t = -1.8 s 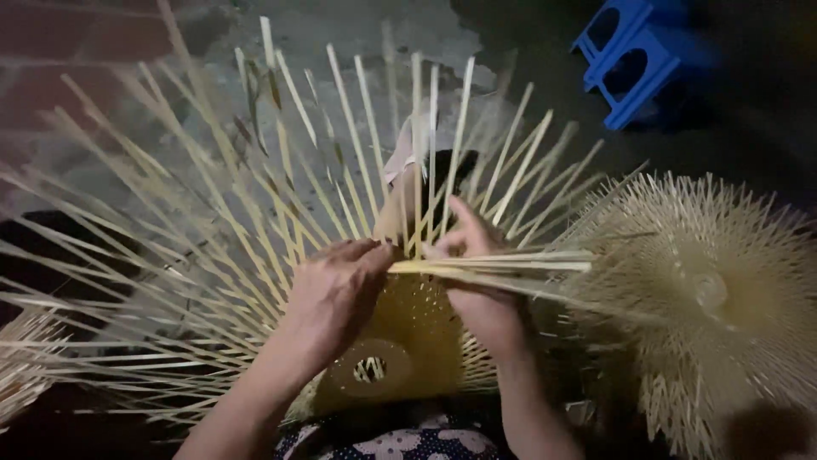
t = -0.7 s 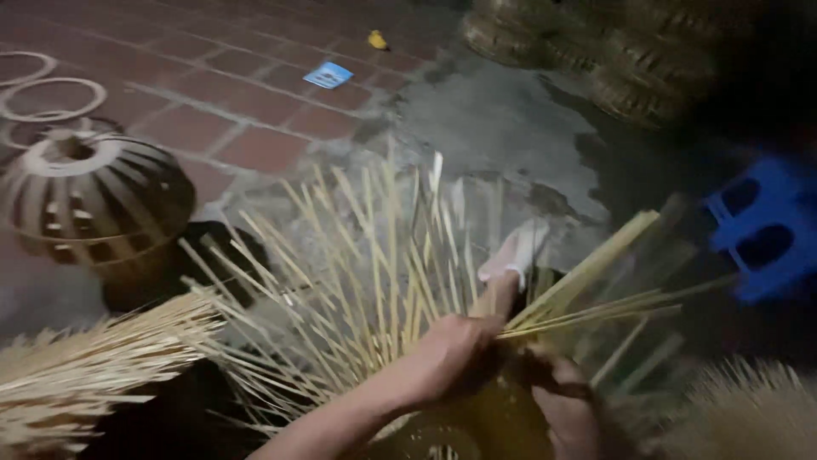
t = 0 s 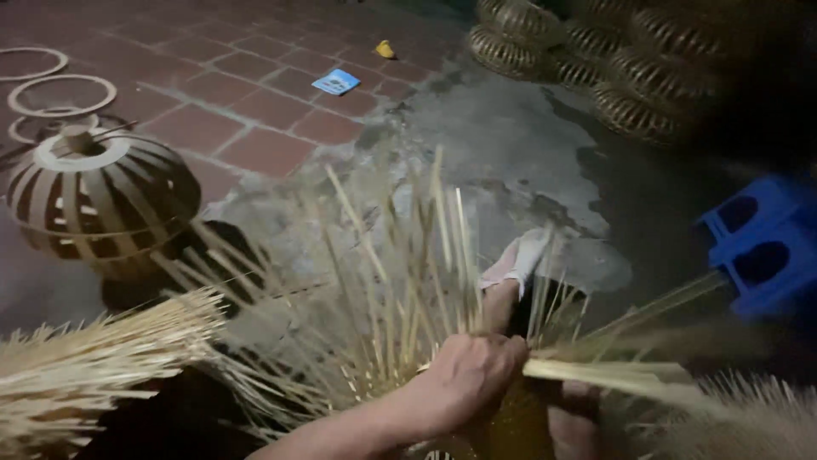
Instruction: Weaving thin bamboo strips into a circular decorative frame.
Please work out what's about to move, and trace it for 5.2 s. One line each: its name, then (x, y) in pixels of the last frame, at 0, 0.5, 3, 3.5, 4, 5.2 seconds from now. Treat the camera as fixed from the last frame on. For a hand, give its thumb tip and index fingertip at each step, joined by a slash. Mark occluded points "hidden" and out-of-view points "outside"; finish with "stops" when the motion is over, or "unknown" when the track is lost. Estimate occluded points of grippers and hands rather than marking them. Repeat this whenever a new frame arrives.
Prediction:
partly woven bamboo frame with long radiating strips: (453, 402) (442, 399) (445, 335) (458, 347) (454, 381) (471, 380)
left hand: (513, 376)/(514, 366) (509, 377)/(501, 365) (472, 317)/(483, 295) (495, 338)/(486, 327) (460, 332)/(473, 317) (470, 329)/(476, 321)
right hand: (584, 367)/(557, 351) (537, 396)/(543, 380) unknown

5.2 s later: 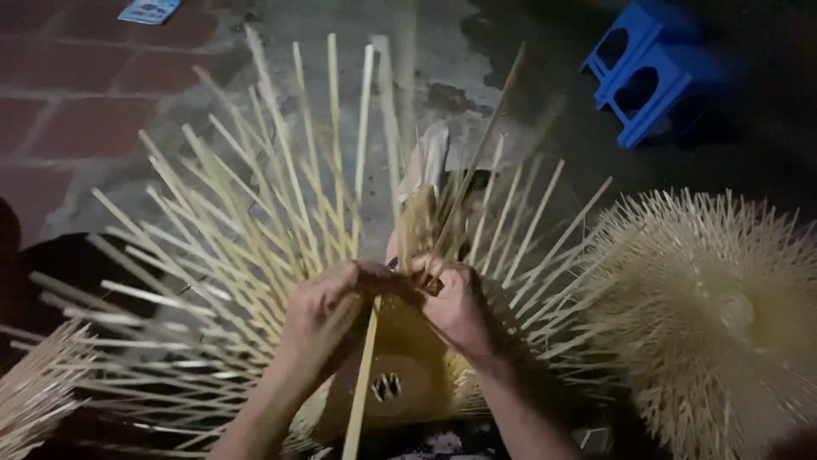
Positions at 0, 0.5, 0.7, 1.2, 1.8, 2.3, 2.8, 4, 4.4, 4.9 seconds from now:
left hand: (371, 285)/(374, 275) (383, 285)/(388, 278) (388, 274)/(380, 245) (388, 275)/(383, 261) (401, 291)/(393, 257) (389, 288)/(389, 274) (400, 298)/(409, 282) (382, 268)/(380, 255) (389, 290)/(385, 277) (383, 279)/(378, 254)
right hand: (397, 284)/(401, 265) (409, 285)/(409, 277) (399, 312)/(403, 288) (405, 293)/(408, 292) (432, 268)/(431, 260) (449, 266)/(460, 242) (437, 290)/(433, 284) (401, 290)/(403, 265) (408, 288)/(411, 276) (413, 281)/(411, 273)

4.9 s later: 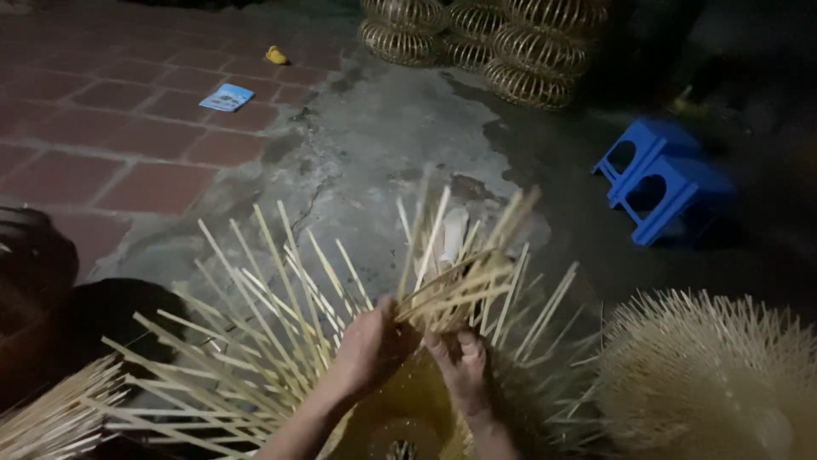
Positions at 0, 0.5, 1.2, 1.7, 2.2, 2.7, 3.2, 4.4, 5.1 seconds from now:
left hand: (404, 334)/(401, 309) (400, 339)/(397, 329) (405, 335)/(409, 310) (423, 342)/(420, 322) (423, 359)/(422, 343) (415, 352)/(424, 339) (412, 342)/(418, 328) (422, 347)/(421, 323) (415, 339)/(423, 319)
right hand: (431, 340)/(429, 332) (428, 340)/(433, 323) (447, 329)/(452, 317) (454, 324)/(455, 312) (499, 392)/(506, 401) (446, 366)/(443, 323) (439, 345)/(437, 339) (445, 356)/(446, 342) (449, 350)/(452, 332)

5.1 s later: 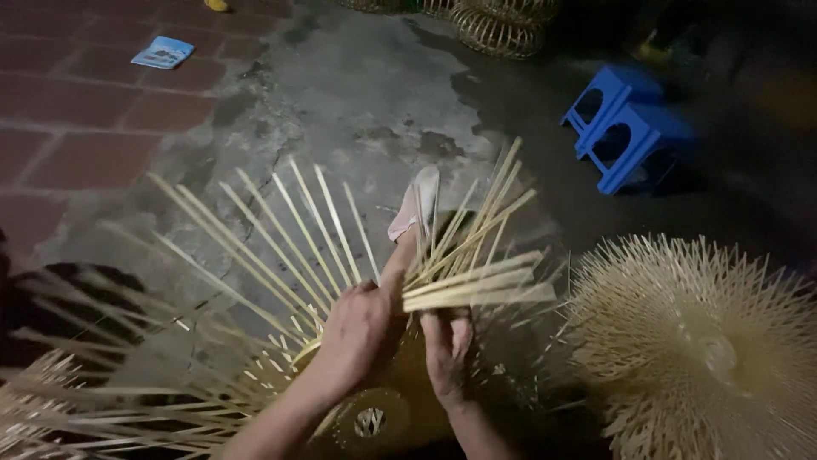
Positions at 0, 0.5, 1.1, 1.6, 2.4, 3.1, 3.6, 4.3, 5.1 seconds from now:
partly woven bamboo frame with long radiating strips: (383, 364) (383, 374) (376, 363) (383, 367) (378, 334) (390, 340) (372, 356) (382, 360) (371, 375)
left hand: (386, 302)/(394, 282) (393, 339)/(411, 308) (375, 306)/(384, 289) (395, 323)/(393, 303) (414, 284)/(420, 271) (369, 314)/(356, 272) (296, 306)/(255, 298) (351, 320)/(358, 314) (362, 315)/(366, 294)
right hand: (421, 311)/(425, 294) (415, 307)/(412, 285) (425, 317)/(437, 298) (440, 322)/(444, 311) (460, 330)/(461, 300) (437, 296)/(439, 288) (384, 302)/(384, 297) (394, 303)/(392, 291) (377, 339)/(402, 301)

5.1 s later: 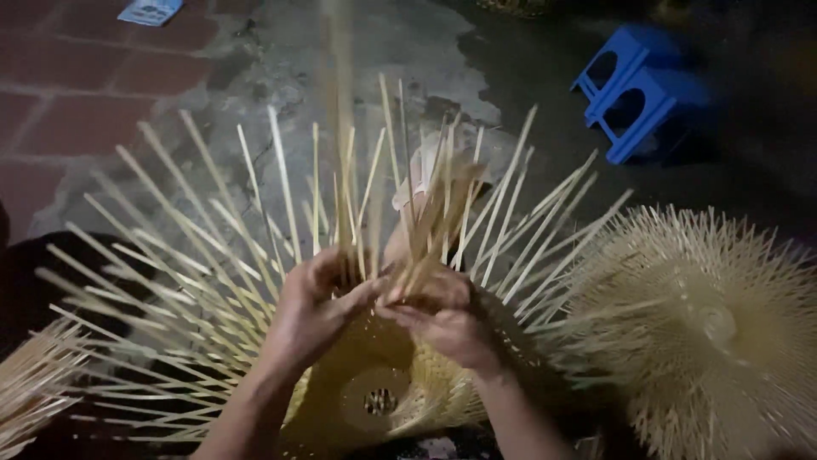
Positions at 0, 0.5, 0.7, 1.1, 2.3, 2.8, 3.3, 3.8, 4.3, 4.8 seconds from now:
left hand: (370, 286)/(374, 265) (380, 289)/(380, 268) (388, 310)/(390, 284) (386, 291)/(392, 275) (390, 308)/(406, 295) (388, 292)/(391, 284) (391, 292)/(387, 272) (390, 285)/(385, 265) (383, 284)/(391, 268) (374, 279)/(380, 278)
right hand: (387, 310)/(412, 272) (405, 295)/(401, 291) (405, 265)/(400, 259) (428, 252)/(425, 244) (403, 285)/(402, 253) (411, 299)/(410, 289) (417, 299)/(412, 291) (421, 291)/(422, 287) (426, 267)/(419, 262) (433, 286)/(434, 260)

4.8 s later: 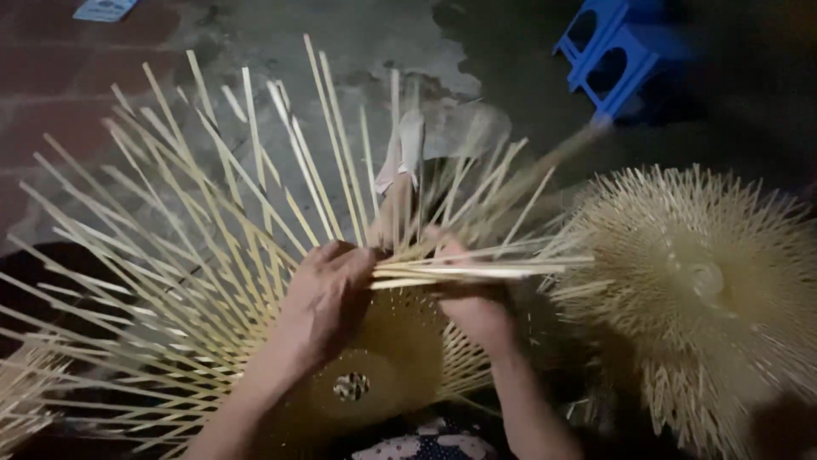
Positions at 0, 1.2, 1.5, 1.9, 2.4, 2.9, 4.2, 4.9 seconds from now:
partly woven bamboo frame with long radiating strips: (368, 330) (373, 219) (422, 212) (382, 320) (378, 334) (384, 336) (389, 326) (389, 331)
left hand: (363, 274)/(368, 273) (409, 142)/(408, 133) (400, 155)/(388, 134) (295, 256)/(233, 225) (361, 263)/(350, 239) (359, 274)/(356, 243) (370, 291)/(366, 274) (367, 293)/(360, 258)
right hand: (423, 277)/(422, 251) (426, 228)/(424, 203) (452, 164)/(455, 147) (368, 271)/(372, 269) (359, 292)/(361, 287) (368, 299)/(375, 289) (406, 239)/(412, 213) (398, 276)/(397, 264)

